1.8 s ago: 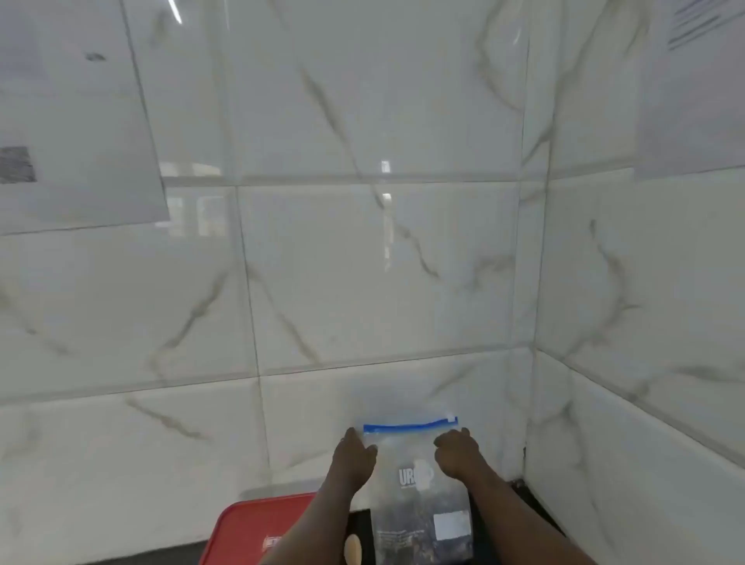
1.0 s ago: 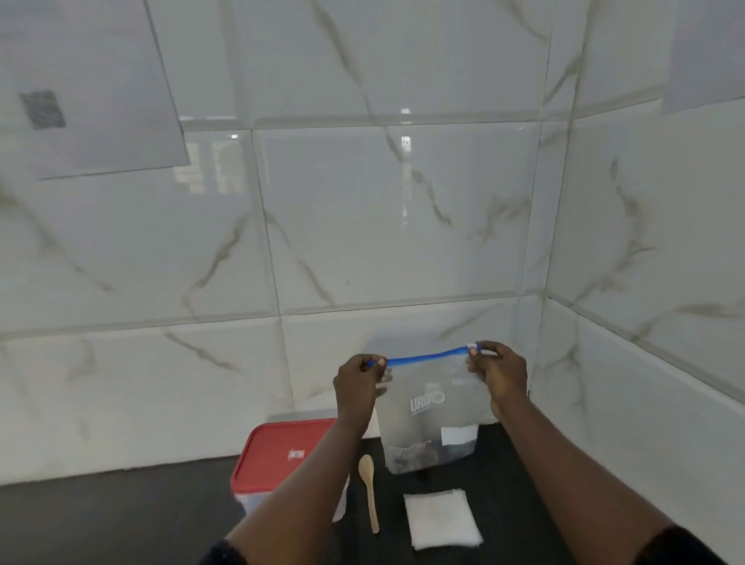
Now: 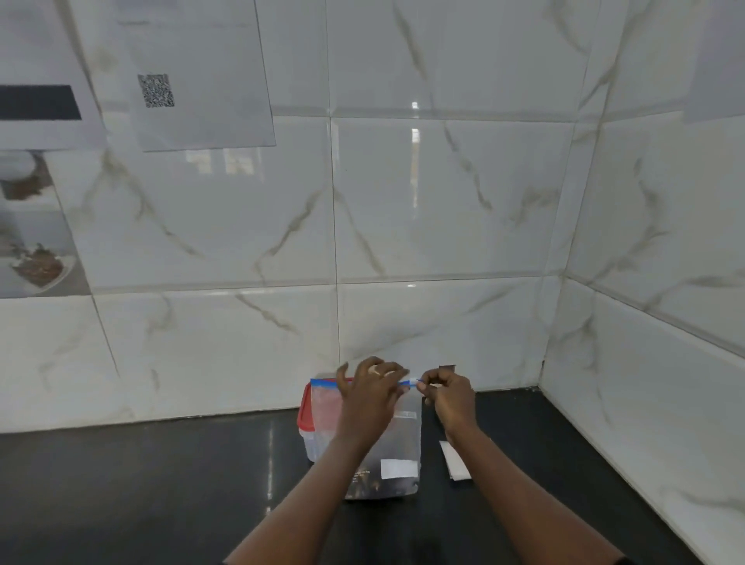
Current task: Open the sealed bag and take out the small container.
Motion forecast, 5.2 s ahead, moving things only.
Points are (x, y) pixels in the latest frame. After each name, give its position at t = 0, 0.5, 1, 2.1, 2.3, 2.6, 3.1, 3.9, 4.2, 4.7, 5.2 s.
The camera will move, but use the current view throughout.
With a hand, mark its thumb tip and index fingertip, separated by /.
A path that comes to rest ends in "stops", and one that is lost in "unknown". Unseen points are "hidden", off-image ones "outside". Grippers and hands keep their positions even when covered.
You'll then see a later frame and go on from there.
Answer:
clear zip bag with blue seal: (378, 443) (371, 438) (362, 433) stops
small translucent pouch: hidden hidden hidden (470, 455) (473, 456) (482, 446) (470, 442) (470, 443) (460, 448) (463, 425) (451, 384)
left hand: (401, 387)/(406, 376) (378, 370)/(387, 366) (306, 373)/(315, 371) (470, 486)/(451, 445) (459, 471)/(452, 458) (463, 432)/(460, 444) (465, 405)/(473, 426) (467, 410)/(470, 426) (474, 413)/(463, 425) (482, 451)/(471, 396) (480, 393)/(453, 365)
right hand: (419, 385)/(420, 384) (421, 380)/(415, 382) (414, 380)/(412, 378) (485, 460)/(501, 462) (507, 466)/(507, 465) (498, 443)/(497, 443) (469, 427)/(478, 427) (493, 410)/(479, 410) (475, 425)/(479, 439) (463, 430)/(458, 408) (480, 404)/(477, 408)

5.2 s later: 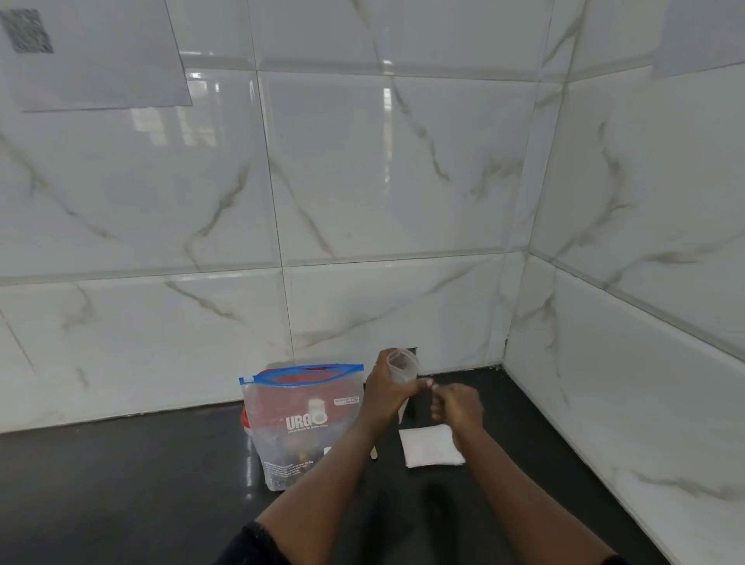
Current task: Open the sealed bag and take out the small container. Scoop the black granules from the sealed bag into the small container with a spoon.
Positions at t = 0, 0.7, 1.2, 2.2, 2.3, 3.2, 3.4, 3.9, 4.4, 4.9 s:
clear zip bag with blue seal: (305, 424) (305, 424) (305, 432) (397, 467) (410, 468) (407, 495) (388, 503) (386, 485) stops
small translucent pouch: (403, 373) (372, 305) (315, 353) (401, 406) (412, 415) (405, 437) (388, 431) (371, 432) (383, 445) (389, 440)
wooden spoon: (374, 452) (371, 396) (349, 337) (486, 426) (500, 447) hidden hidden hidden hidden hidden
left hand: (433, 381)/(406, 352) (374, 322)/(372, 287) (297, 391)/(301, 372) (400, 426)/(389, 398) (409, 435)/(399, 407) (400, 459)/(390, 437) (383, 455)/(375, 421) (378, 454)/(363, 413) (391, 467)/(378, 422) (399, 466)/(388, 418)
right hand: (436, 390)/(432, 394) (375, 410)/(378, 407) (327, 347)/(353, 356) (447, 466)/(475, 415) (444, 455)/(480, 423) (432, 473)/(415, 466) (418, 459)/(405, 453) (404, 505)/(393, 496) (413, 476)/(403, 472) (400, 465)/(402, 471)

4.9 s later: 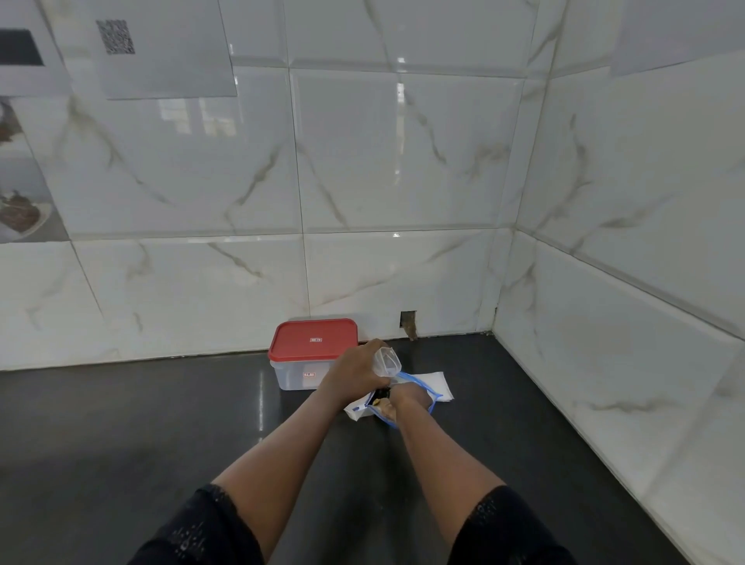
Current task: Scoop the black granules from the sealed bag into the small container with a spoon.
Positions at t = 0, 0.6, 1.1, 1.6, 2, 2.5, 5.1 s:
clear zip bag with blue seal: (384, 401) (375, 396) (379, 392) (398, 391) (397, 386) (401, 394) (382, 386)
small translucent pouch: (387, 362) (376, 357) (381, 353) (398, 351) (387, 344) (384, 356) (380, 345)
wooden spoon: hidden hidden hidden hidden (421, 383) (446, 367) hidden
left hand: (393, 381)/(387, 348) (383, 376)/(378, 344) (387, 372)/(383, 340) (398, 366)/(395, 336) (397, 359)/(388, 328) (401, 377)/(384, 340) (392, 363)/(385, 337)

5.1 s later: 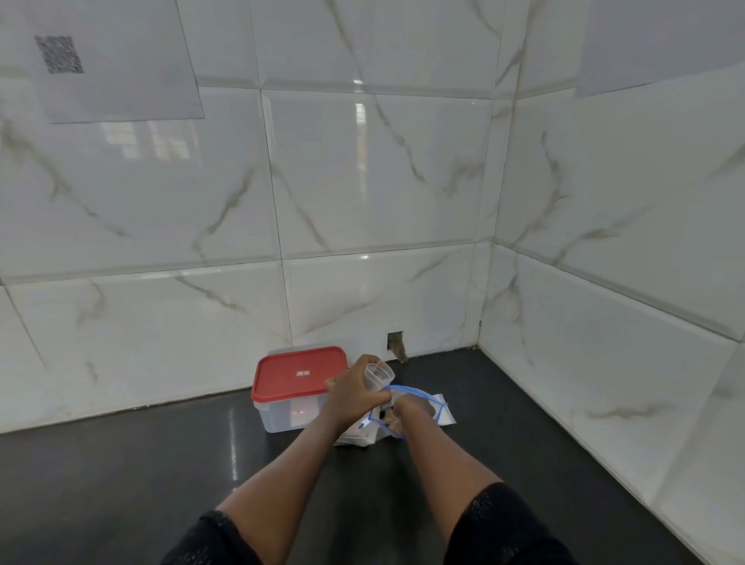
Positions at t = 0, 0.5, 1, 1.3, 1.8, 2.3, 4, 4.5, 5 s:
clear zip bag with blue seal: (384, 419) (379, 418) (390, 421) (388, 415) (401, 425) (404, 428) (393, 432) (386, 430) (382, 426)
small translucent pouch: (378, 375) (375, 376) (381, 379) (372, 374) (381, 387) (380, 393) (370, 396) (370, 394) (363, 389)
wooden spoon: hidden hidden hidden (400, 416) (425, 428) (440, 427) hidden hidden hidden
left hand: (393, 393)/(382, 365) (393, 397)/(380, 366) (391, 394)/(382, 367) (387, 388)/(372, 362) (397, 403)/(379, 374) (398, 409)/(378, 379) (391, 411)/(374, 386) (389, 409)/(373, 379) (383, 404)/(366, 377)

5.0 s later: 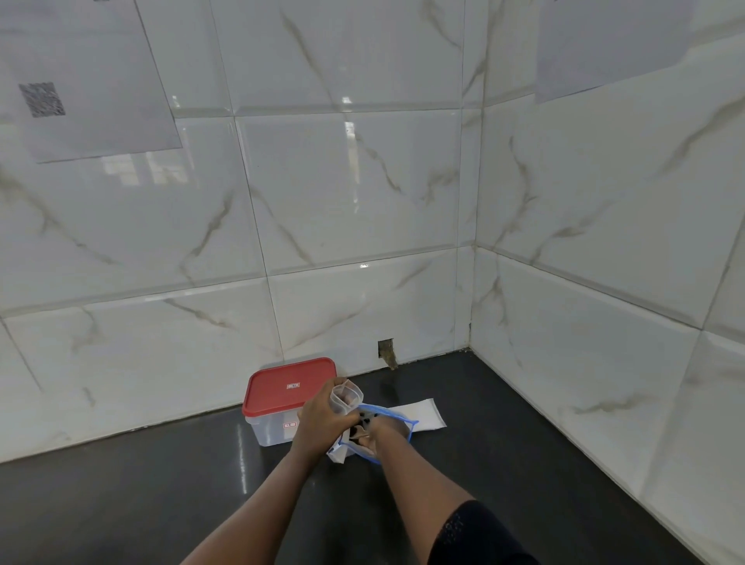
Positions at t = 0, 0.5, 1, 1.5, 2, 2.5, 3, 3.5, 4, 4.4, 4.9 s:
clear zip bag with blue seal: (365, 433) (368, 434) (370, 429) (377, 432) (380, 435) (372, 434) (353, 422) (364, 427) (368, 442) (376, 432) (374, 448)
small translucent pouch: (346, 397) (347, 398) (342, 397) (347, 400) (349, 404) (339, 402) (329, 402) (350, 389) (359, 395) (363, 396) (363, 403)
wooden spoon: hidden hidden (379, 428) (413, 412) (372, 391) (391, 422) hidden hidden hidden hidden hidden
left hand: (366, 411)/(350, 386) (366, 411)/(349, 388) (365, 407)/(345, 386) (370, 413)/(349, 390) (374, 420)/(353, 392) (365, 414)/(345, 392) (335, 428)/(325, 388) (350, 406)/(347, 375) (356, 416)/(358, 382) (375, 418)/(366, 384) (372, 424)/(363, 386)
right hand: (373, 422)/(373, 422) (374, 419)/(369, 418) (393, 419)/(396, 411) (449, 398)/(433, 404) (397, 377)/(382, 375) (414, 399)/(397, 395) (368, 416)/(361, 405) (376, 421)/(375, 405) (381, 451)/(379, 446) (370, 436)/(368, 422) (377, 454)/(374, 453)

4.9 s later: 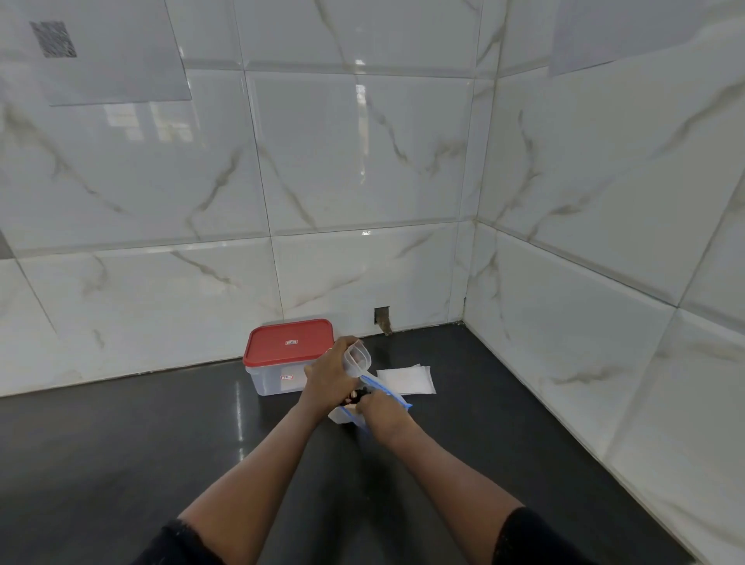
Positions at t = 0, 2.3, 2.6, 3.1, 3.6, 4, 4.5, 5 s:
small translucent pouch: (356, 359) (377, 356) (373, 357) (369, 356) (372, 354) (365, 356) (367, 361) (359, 367)
left hand: (363, 378)/(357, 344) (369, 378)/(379, 342) (370, 373)/(375, 342) (368, 375)/(371, 342) (374, 375)/(372, 341) (364, 374)/(366, 342) (368, 379)/(371, 347) (364, 385)/(363, 355)
right hand: (366, 405)/(363, 405) (382, 383)/(374, 395) (370, 394)/(375, 390) (374, 391)/(369, 395) (372, 397)/(378, 390) (362, 397)/(366, 392) (372, 386)/(360, 393) (368, 393)/(360, 398)

